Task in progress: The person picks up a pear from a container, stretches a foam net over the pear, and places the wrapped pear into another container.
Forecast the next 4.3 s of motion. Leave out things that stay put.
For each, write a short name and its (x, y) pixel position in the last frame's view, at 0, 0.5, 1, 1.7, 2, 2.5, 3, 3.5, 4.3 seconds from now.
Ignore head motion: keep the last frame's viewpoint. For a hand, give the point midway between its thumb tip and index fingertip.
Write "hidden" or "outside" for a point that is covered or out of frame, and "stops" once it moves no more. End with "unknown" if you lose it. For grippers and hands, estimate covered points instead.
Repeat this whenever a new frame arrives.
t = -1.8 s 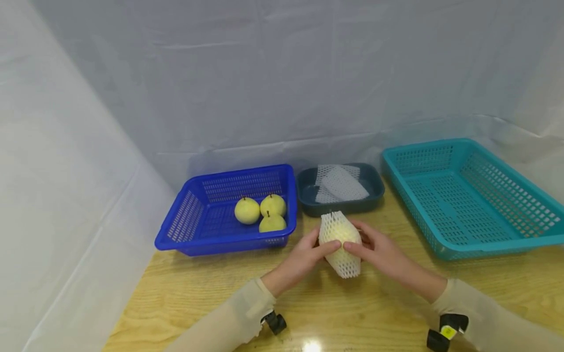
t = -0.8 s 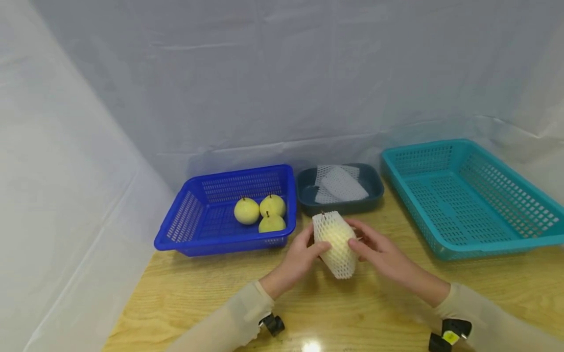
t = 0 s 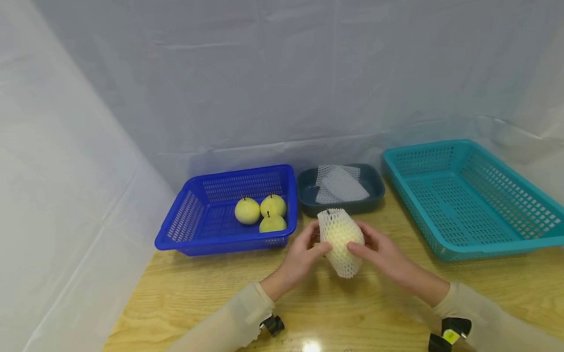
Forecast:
left hand: (322, 230) (323, 232) (327, 233) (325, 232) (324, 234) (328, 237) (330, 238) (329, 237) (334, 240)

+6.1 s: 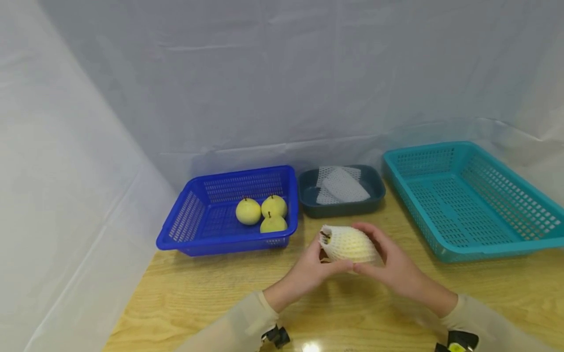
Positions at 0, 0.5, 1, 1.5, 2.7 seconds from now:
yellow pear in white foam net: (350, 246) (348, 250) (355, 252) (378, 211) (434, 156)
left hand: (339, 244) (337, 246) (342, 250) (342, 256) (342, 264)
right hand: (342, 241) (338, 242) (338, 245) (362, 207) (419, 155)

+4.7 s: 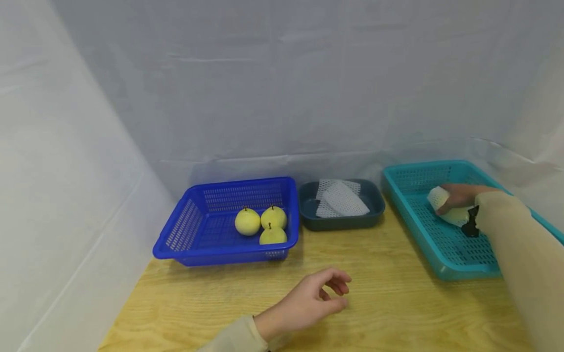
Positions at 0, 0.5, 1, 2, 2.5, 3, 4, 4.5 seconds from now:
left hand: (342, 287) (341, 288) (340, 287) (341, 288) (339, 289) (338, 286) (301, 235) (266, 202)
right hand: (427, 200) (427, 199) (425, 195) (385, 210) (365, 245) (354, 270) (352, 279) (352, 280)

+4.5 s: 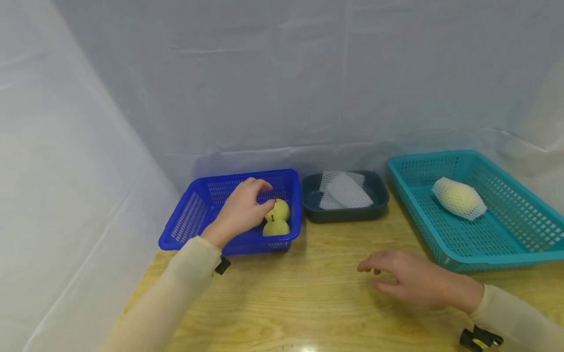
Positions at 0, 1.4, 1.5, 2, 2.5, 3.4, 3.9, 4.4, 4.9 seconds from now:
yellow pear: (250, 215) (250, 215) (250, 215) (252, 215) (252, 216) (251, 204) (265, 197) (297, 202) (331, 224)
left hand: (268, 195) (250, 205) (251, 206) (250, 210) (250, 211) (252, 200) (265, 195) (296, 203) (324, 225)
right hand: (354, 273) (357, 279) (356, 279) (357, 281) (358, 282) stops

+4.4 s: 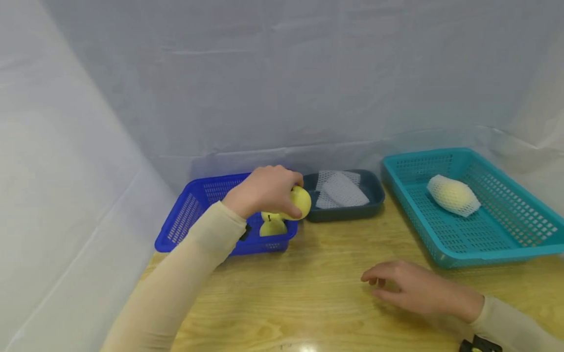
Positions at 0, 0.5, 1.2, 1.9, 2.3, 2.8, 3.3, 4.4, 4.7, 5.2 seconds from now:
yellow pear: (294, 202) (329, 224) (339, 244) (338, 238) stops
left hand: (293, 203) (321, 225) (333, 241) (334, 234) (336, 229) (335, 229) (335, 230) (331, 227) (330, 225) (326, 228)
right hand: (356, 283) (359, 283) (361, 285) (362, 286) (362, 286) (362, 286) (361, 286) (356, 261) (357, 232) (354, 192)

